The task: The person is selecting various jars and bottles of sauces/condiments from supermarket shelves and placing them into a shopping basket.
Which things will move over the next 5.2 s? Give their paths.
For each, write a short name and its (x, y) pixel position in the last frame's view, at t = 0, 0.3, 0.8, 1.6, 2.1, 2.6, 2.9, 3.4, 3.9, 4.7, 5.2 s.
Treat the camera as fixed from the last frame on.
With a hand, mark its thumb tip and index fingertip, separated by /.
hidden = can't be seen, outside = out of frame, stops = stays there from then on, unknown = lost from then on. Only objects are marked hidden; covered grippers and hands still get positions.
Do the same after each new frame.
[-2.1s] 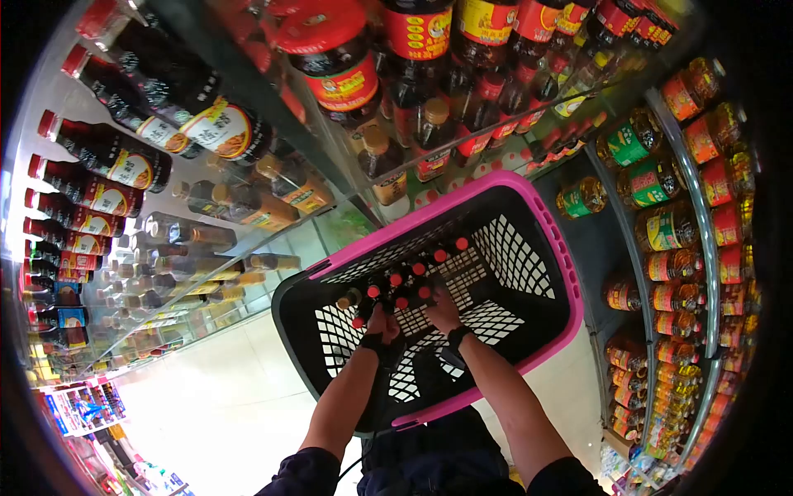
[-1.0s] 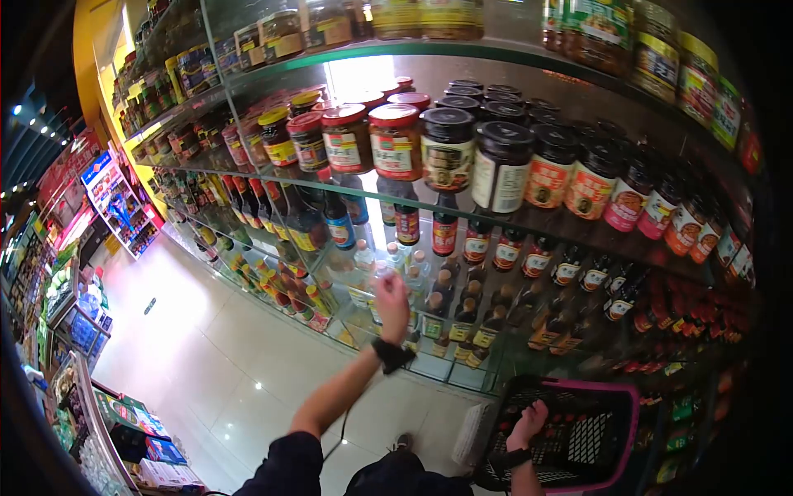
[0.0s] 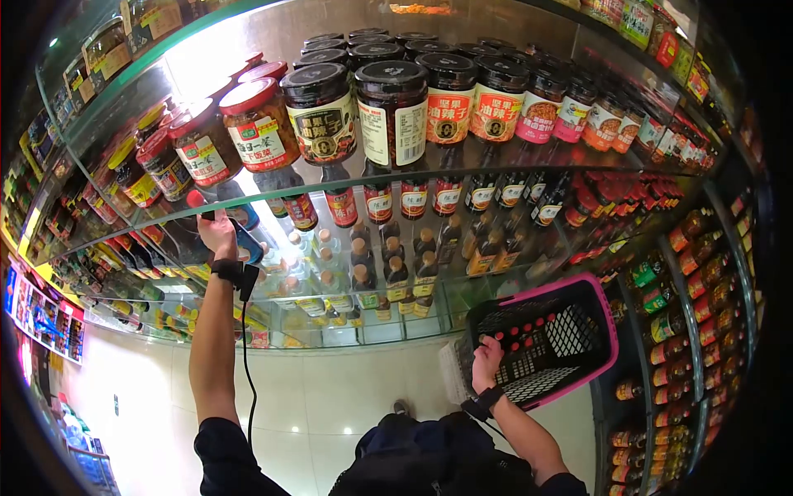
dark sauce bottle with red cap and blue label: (237, 237) (246, 245) (281, 328) (344, 365) (426, 349) (554, 323) (563, 322) (543, 325) stops
dark bottle with tan cap and yellow label: (425, 275) (425, 275) (424, 274) (424, 299) (476, 338) (569, 323) (568, 321) (557, 323) (540, 327) (536, 324) (533, 328)
left hand: (216, 198)/(214, 203) (225, 212)/(228, 216) (256, 300)/(257, 300) (332, 345)/(330, 340) (422, 326)/(422, 324) (556, 301)/(554, 304) (566, 306)/(564, 309) (551, 317)/(548, 317) (542, 316)/(539, 314) (540, 315)/(537, 310) (541, 319)/(531, 316)
right hand: (479, 346)/(484, 336) (461, 335)/(466, 324) (422, 267)/(435, 250) (431, 282)/(433, 281) (509, 307)/(508, 310) (584, 302)/(583, 303) (578, 302)/(580, 303) (564, 302)/(565, 305) (553, 311)/(554, 314) (541, 309)/(547, 308) (539, 316)/(543, 311)

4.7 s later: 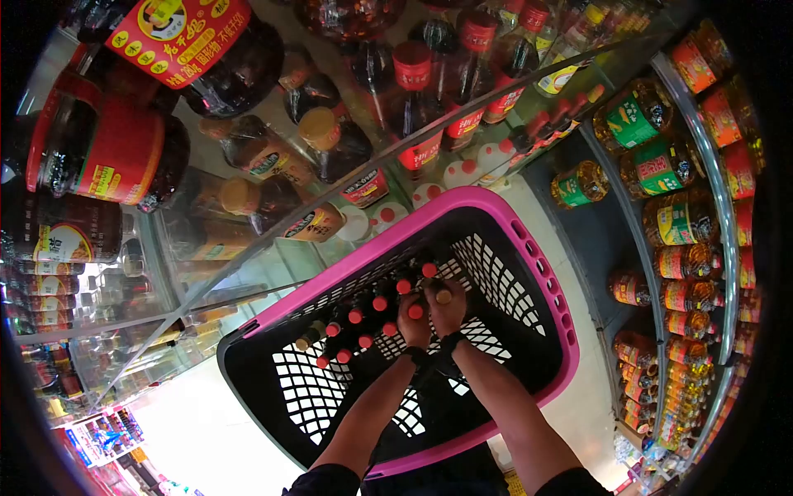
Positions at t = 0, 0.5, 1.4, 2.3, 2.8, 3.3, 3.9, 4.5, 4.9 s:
dark bottle with tan cap and yellow label: (151, 350) (151, 350) (151, 350) (151, 350) (151, 350) (151, 350) (151, 346) (159, 344) (170, 359)
left hand: (426, 301)/(418, 294) (428, 313)/(410, 305) (432, 315)/(406, 314) (274, 463)/(280, 458) (173, 438)/(175, 433) (126, 389)/(119, 376) (115, 368)/(114, 363) (120, 362)/(119, 357) (117, 369)/(119, 369)
right hand: (427, 289)/(445, 279) (427, 302)/(439, 284) (425, 296)/(442, 281) (324, 451)/(323, 440) (167, 406)/(160, 391) (116, 375)/(111, 356) (118, 370)/(115, 359) (123, 365)/(120, 352) (129, 378)/(131, 365)

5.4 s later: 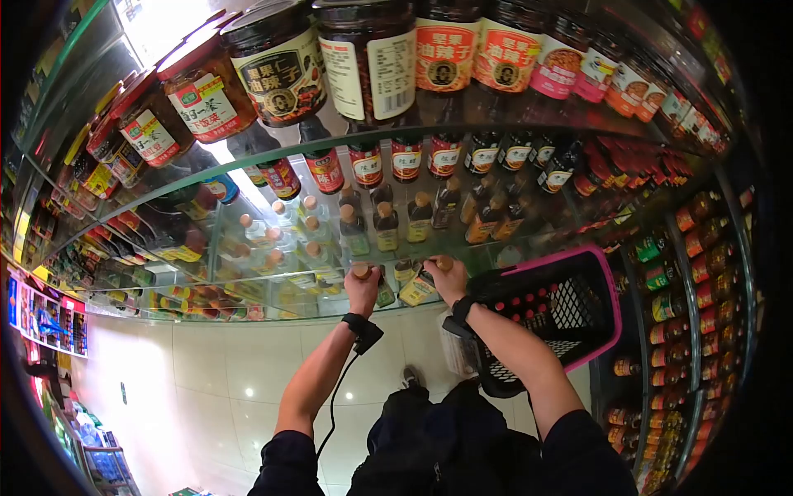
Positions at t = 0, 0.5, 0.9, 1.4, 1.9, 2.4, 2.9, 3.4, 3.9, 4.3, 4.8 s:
dark bottle with tan cap and yellow label: (421, 284) (450, 311) (531, 304) (598, 293) (581, 279) (560, 281) stops
dark bottle with tan cap and green label: (375, 285) (402, 307) (462, 303) (551, 289) (563, 302) (552, 311) (549, 315) (548, 321) (551, 318) (563, 311) (570, 297)
left hand: (375, 265)/(371, 265) (411, 283)/(406, 281) (489, 280)/(486, 280) (578, 271)/(576, 269) (581, 289)/(580, 287) (567, 299)/(567, 295) (563, 304)/(563, 300) (561, 310)/(561, 306) (563, 309)/(562, 305) (576, 302)/(576, 297) (582, 290)/(579, 288)
right hand: (428, 261)/(431, 260) (464, 273)/(467, 276) (557, 270)/(556, 270) (615, 269)/(615, 276) (587, 264)/(589, 267) (562, 267)/(565, 269) (562, 274)/(562, 277) (559, 267)/(564, 271) (552, 273)/(560, 270) (561, 279)/(561, 281) (578, 285)/(574, 292)

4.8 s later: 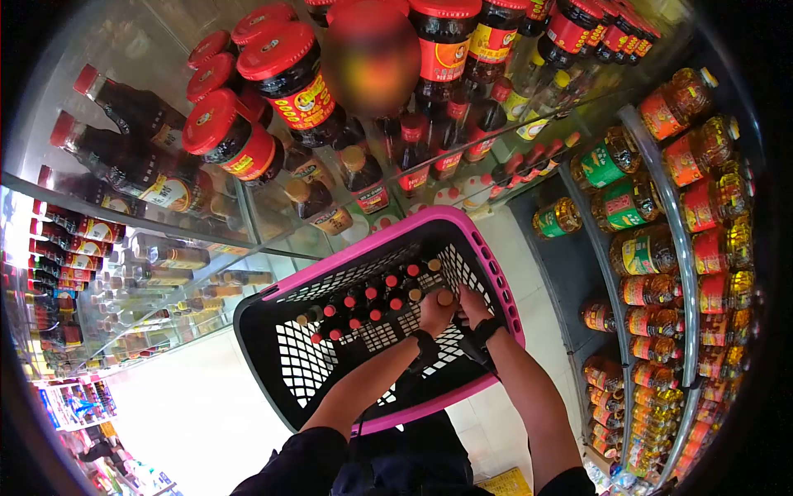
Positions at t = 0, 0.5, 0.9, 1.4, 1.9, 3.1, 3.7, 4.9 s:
left hand: (457, 300)/(452, 295) (452, 290)/(447, 278) (447, 286)/(442, 272) (447, 289)/(444, 273) (441, 291)/(444, 269) (358, 351)/(364, 345) (256, 402)/(260, 396) (114, 340)/(112, 335)
right hand: (459, 283)/(455, 293) (442, 313)/(445, 278) (437, 295)/(438, 281) (443, 293)/(441, 282) (441, 280)/(439, 277) (479, 344)/(483, 330) (353, 440)/(348, 437) (143, 353)/(139, 335)

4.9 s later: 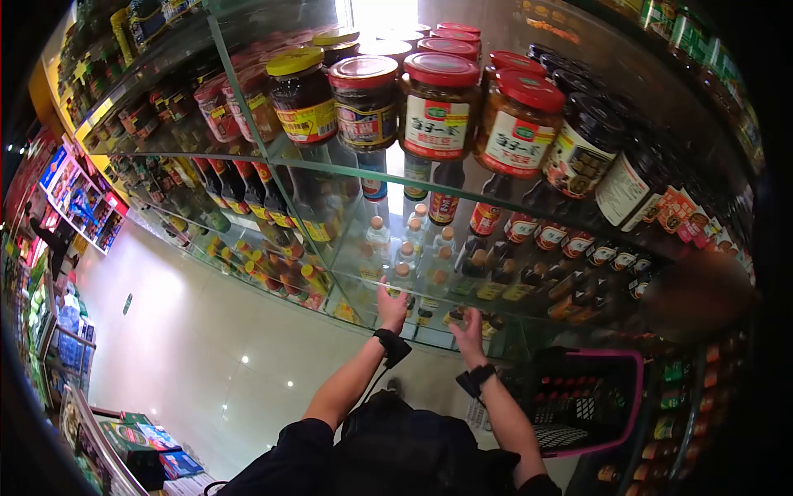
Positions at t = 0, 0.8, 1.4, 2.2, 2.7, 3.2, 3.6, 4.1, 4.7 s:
clear vinegar bottle with tan cap: (400, 280) (400, 273) (402, 300) (526, 373) (576, 389) (575, 389) (576, 390) (563, 387) (570, 394)
clear vinegar bottle with tan cap and yellow label: (434, 290) (435, 285) (452, 322) (559, 403) (590, 410) (599, 404) (590, 399) (586, 390) (578, 392)
left hand: (407, 284)/(386, 274) (412, 277)/(390, 262) (417, 302)/(398, 287) (538, 374)/(525, 358) (586, 391)/(576, 376) (585, 388)/(572, 377) (585, 387)/(571, 382) (568, 383)/(556, 381) (573, 390)/(565, 380)
right hand: (450, 322)/(466, 306) (422, 276)/(437, 275) (464, 311)/(469, 310) (585, 383)/(581, 384) (606, 396)/(605, 398) (616, 390)/(613, 396) (600, 389)/(604, 390) (584, 398)/(594, 388) (581, 386)/(586, 388)

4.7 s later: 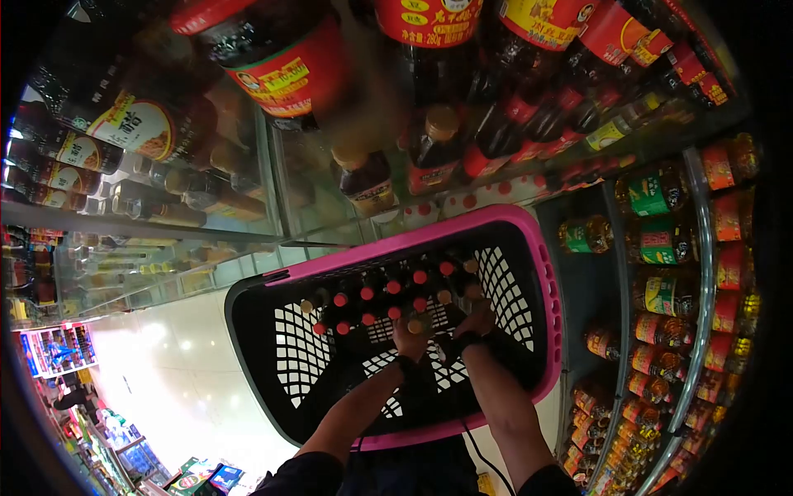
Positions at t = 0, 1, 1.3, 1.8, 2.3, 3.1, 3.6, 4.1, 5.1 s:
clear vinegar bottle with tan cap: (426, 335) (451, 321) (453, 314) (454, 314) (454, 321) (455, 323) (466, 315) (453, 373) hidden
clear vinegar bottle with tan cap and yellow label: (468, 309) hidden hidden hidden hidden hidden hidden (468, 395) hidden
left hand: (430, 327)/(411, 310) (452, 325)/(444, 302) (452, 323)/(443, 302) (454, 321)/(443, 303) (452, 326)/(443, 307) (449, 332)/(452, 322) (461, 329)/(460, 305) (384, 357)/(396, 348) (196, 424)/(203, 420)
right hand: (466, 301)/(483, 299) (467, 303)/(474, 300) (468, 298)/(466, 302) (471, 301)/(466, 309) (448, 313)/(447, 320) (458, 309)/(460, 309) (475, 303)/(462, 308) (501, 351)/(494, 351) (286, 460)/(296, 445)

